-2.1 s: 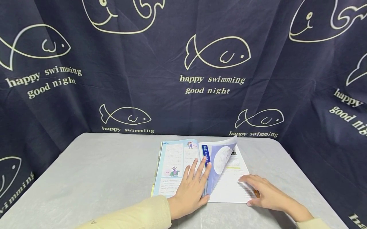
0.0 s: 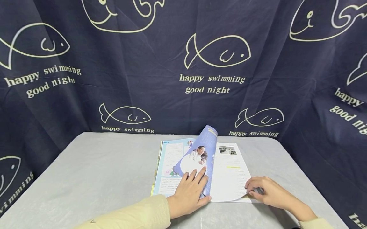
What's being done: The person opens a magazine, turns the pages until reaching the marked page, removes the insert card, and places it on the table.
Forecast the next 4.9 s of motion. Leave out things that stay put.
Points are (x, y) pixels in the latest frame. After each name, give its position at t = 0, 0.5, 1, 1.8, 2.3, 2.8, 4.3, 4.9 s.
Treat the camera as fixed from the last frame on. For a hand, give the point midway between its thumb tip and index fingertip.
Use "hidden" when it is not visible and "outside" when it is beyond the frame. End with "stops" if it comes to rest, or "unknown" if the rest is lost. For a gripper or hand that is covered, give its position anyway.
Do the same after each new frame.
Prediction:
right hand: (253, 195) (253, 196) (253, 196) (255, 187) (255, 183) (254, 179) (254, 170) (248, 174)

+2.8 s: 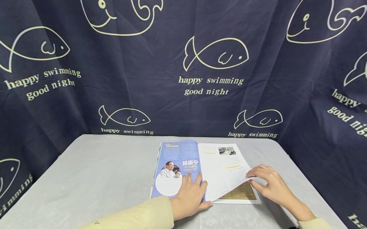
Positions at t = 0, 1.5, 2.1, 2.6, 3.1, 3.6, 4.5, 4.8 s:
left hand: (212, 195) (212, 188) (214, 184) (215, 186) (215, 189) (214, 190) (209, 189) (210, 190)
right hand: (253, 180) (253, 171) (247, 175) (246, 175) (244, 174) (242, 171) (238, 163) (237, 161)

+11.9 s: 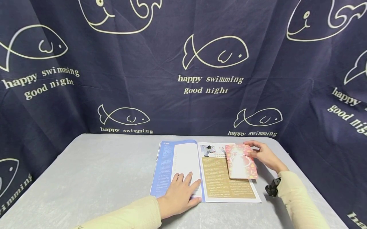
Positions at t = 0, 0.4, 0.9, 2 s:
red card with bear picture: (241, 162) (249, 163) (260, 166) (264, 169)
right hand: (249, 150) (257, 151) (267, 154) (272, 157)

